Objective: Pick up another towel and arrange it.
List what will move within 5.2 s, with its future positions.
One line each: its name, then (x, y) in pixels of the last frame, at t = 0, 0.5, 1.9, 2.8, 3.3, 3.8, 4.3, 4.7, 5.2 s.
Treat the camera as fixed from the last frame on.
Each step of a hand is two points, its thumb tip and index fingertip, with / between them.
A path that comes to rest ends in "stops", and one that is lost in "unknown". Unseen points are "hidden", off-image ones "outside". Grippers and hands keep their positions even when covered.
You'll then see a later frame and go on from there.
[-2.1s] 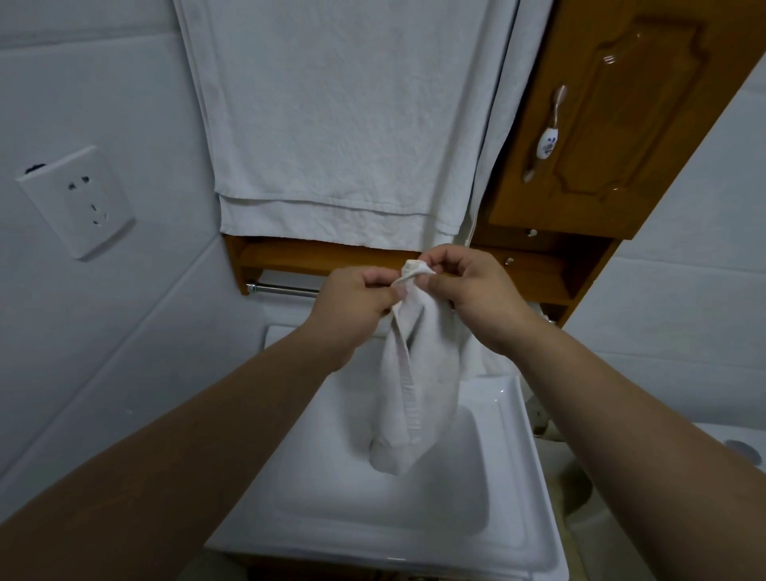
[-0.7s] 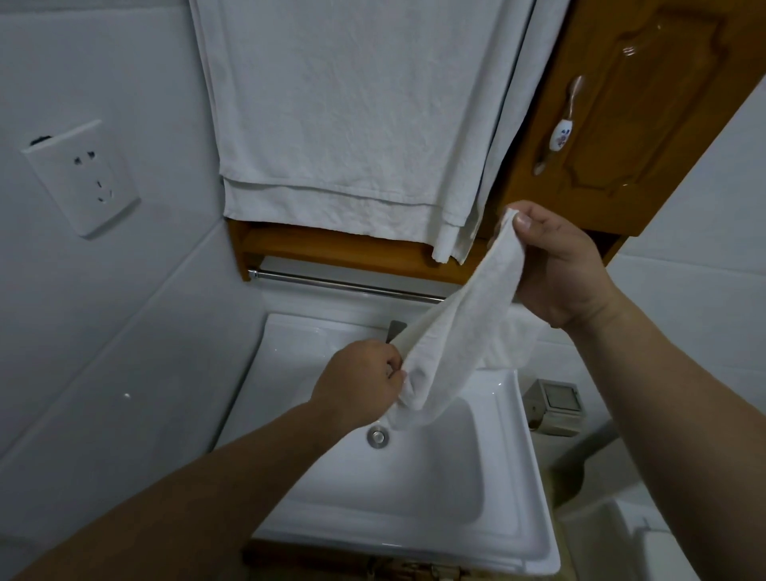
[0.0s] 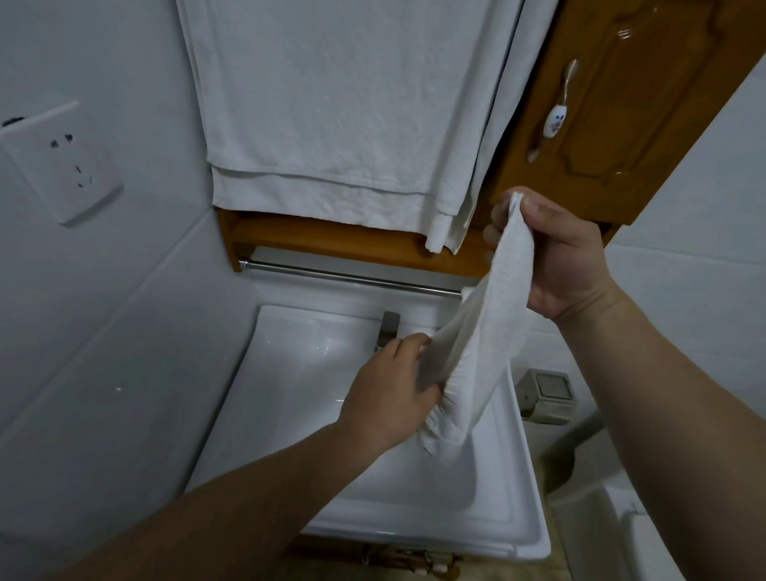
small white hand towel: (481, 335) (468, 338) (459, 342) (446, 319) (457, 336) (473, 330) (472, 328) (454, 326) (457, 342)
left hand: (445, 378)/(430, 334) (424, 335)/(434, 328) (446, 288)/(451, 288) (362, 311)/(379, 307) (388, 345)/(386, 345) (399, 347)/(389, 373) (470, 365)/(416, 298) (426, 320)/(431, 355) (397, 357)/(405, 368)
right hand: (512, 203)/(501, 212) (504, 203)/(492, 215) (436, 218)/(431, 225) (518, 201)/(508, 205) (452, 204)/(457, 204) (477, 181)/(485, 181) (457, 187)/(463, 194) (447, 183)/(453, 199) (421, 190)/(425, 203)

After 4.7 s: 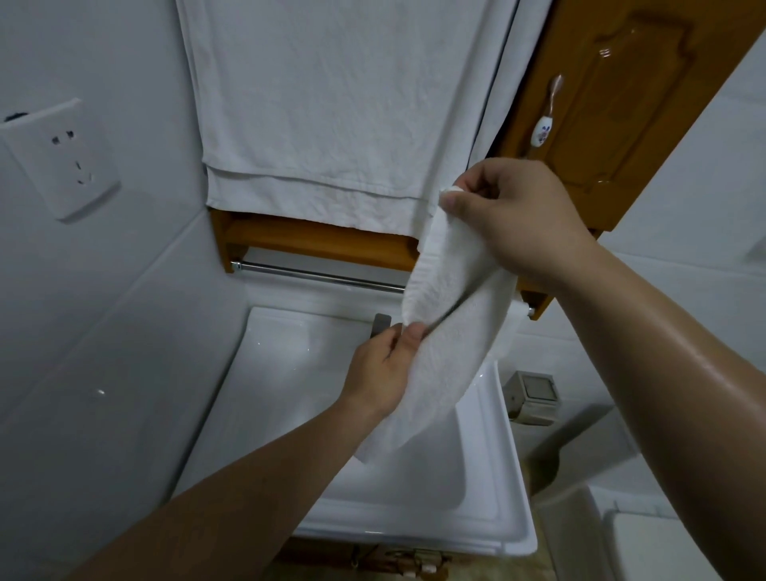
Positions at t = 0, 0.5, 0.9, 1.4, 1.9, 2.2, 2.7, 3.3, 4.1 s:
small white hand towel: (448, 323) (451, 339) (453, 332) (483, 345) (442, 364) (428, 367) (420, 362) (403, 402) (391, 406)
left hand: (420, 318)/(424, 353) (391, 356)/(399, 366) (365, 369)/(373, 380) (364, 360)/(375, 363) (354, 328)/(350, 341) (348, 331)/(343, 337) (364, 309)/(375, 312) (404, 341)/(397, 334) (391, 342)/(400, 334)
right hand: (442, 187)/(448, 202) (419, 193)/(422, 205) (481, 182)/(478, 202) (555, 233)/(546, 242) (552, 290)/(550, 297) (544, 321)/(545, 317) (515, 315)/(505, 312) (405, 326)/(389, 323) (402, 341)/(399, 340)

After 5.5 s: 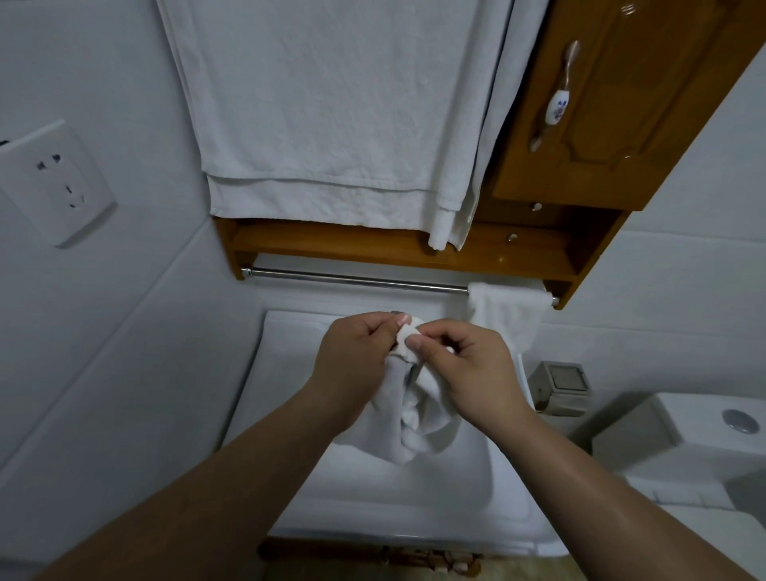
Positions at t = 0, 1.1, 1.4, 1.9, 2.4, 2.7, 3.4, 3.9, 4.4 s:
small white hand towel: (407, 407) (400, 391) (408, 365) (404, 347) (427, 331) (437, 312) (434, 281) (430, 285) (430, 264)
left hand: (396, 314)/(409, 320) (354, 292)/(361, 296) (295, 280)/(303, 285) (301, 266)/(304, 265) (322, 248)/(313, 246) (333, 224)/(332, 220) (335, 154)/(337, 174) (330, 174)/(330, 190) (324, 150)/(318, 153)
right hand: (412, 338)/(406, 338) (457, 299)/(451, 313) (502, 319)/(495, 303) (530, 312)/(523, 303) (564, 258)/(559, 256) (574, 211)/(566, 210) (580, 200)/(573, 203) (561, 199)/(557, 198) (576, 165)/(569, 165)

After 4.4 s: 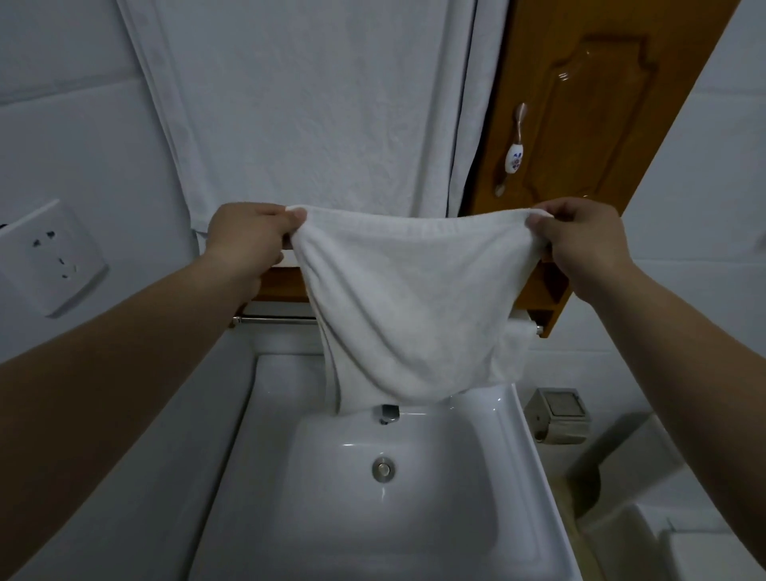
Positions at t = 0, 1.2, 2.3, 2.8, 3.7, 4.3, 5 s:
small white hand towel: (409, 307) (388, 306) (420, 302) (426, 309) (388, 346) (382, 338) (392, 357)
left hand: (303, 209)/(299, 211) (284, 217)/(284, 218) (320, 260)/(321, 246) (310, 235)/(309, 238) (394, 250)/(378, 235) (389, 257)/(377, 237) (378, 271)/(383, 250)
right hand: (535, 209)/(529, 209) (503, 226)/(505, 229) (547, 188)/(541, 186) (546, 192)/(541, 190) (412, 248)/(404, 233) (402, 271)/(385, 228) (378, 277)/(373, 243)

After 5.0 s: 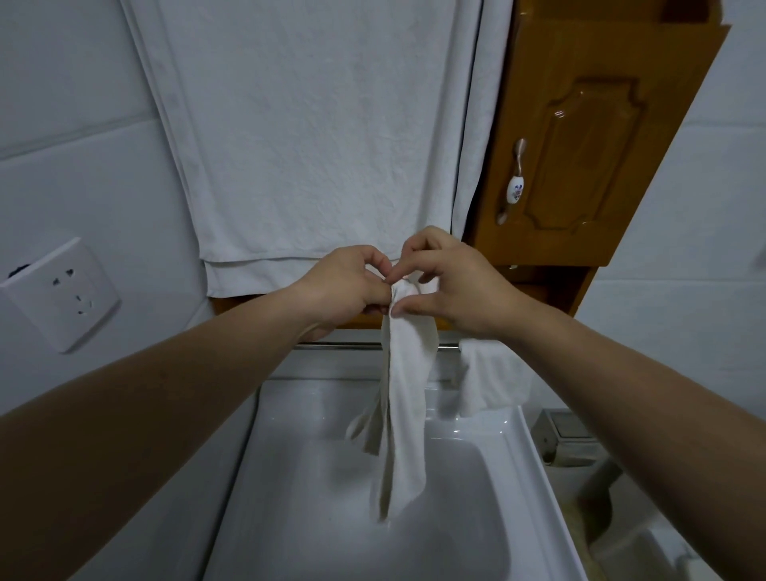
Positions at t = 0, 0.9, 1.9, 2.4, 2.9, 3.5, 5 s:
small white hand towel: (403, 389) (414, 324) (406, 352) (419, 378) (413, 392) (422, 391) (437, 414)
left hand: (388, 303)/(392, 282) (296, 247)/(295, 241) (400, 253)/(408, 266) (402, 286)/(426, 259) (419, 289)/(420, 208) (418, 278)/(408, 214) (434, 310)/(441, 302)
right hand: (389, 310)/(382, 277) (556, 276)/(553, 269) (391, 266)/(400, 249) (398, 280)/(415, 258) (418, 303)/(423, 269) (418, 284)/(435, 255) (401, 324)/(415, 279)

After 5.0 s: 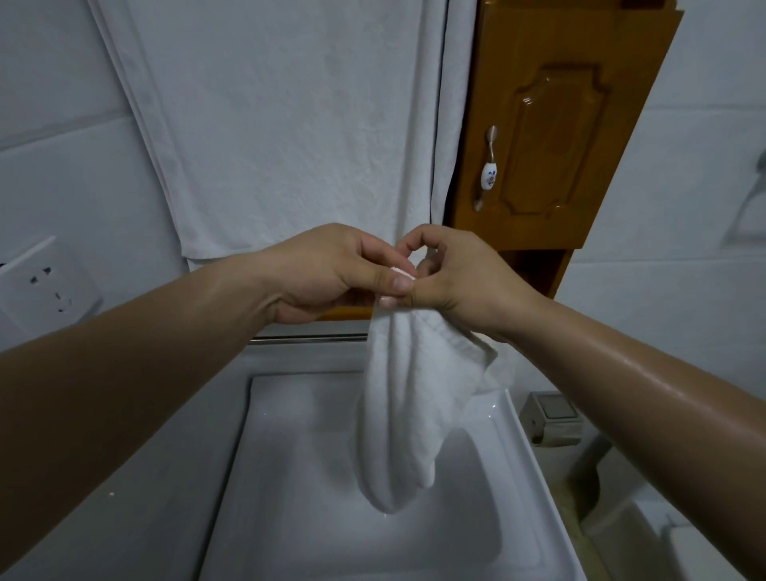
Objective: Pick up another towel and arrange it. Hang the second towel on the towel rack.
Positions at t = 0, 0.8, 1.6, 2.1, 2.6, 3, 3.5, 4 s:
small white hand towel: (414, 389) (423, 389) (422, 341) (404, 354) (405, 328) (353, 336) (374, 372) (306, 382)
left hand: (407, 290)/(415, 284) (399, 282)/(421, 272) (372, 272)/(375, 234) (331, 266)/(331, 273) (345, 269)/(340, 266) (328, 276)/(327, 264) (312, 309)/(302, 312) (262, 338)/(265, 335)
right hand: (376, 306)/(389, 263) (397, 294)/(394, 250) (442, 266)/(442, 259) (426, 260)/(423, 252) (430, 218)/(417, 212) (416, 229)/(410, 227) (383, 292)/(376, 289) (326, 335)/(327, 330)

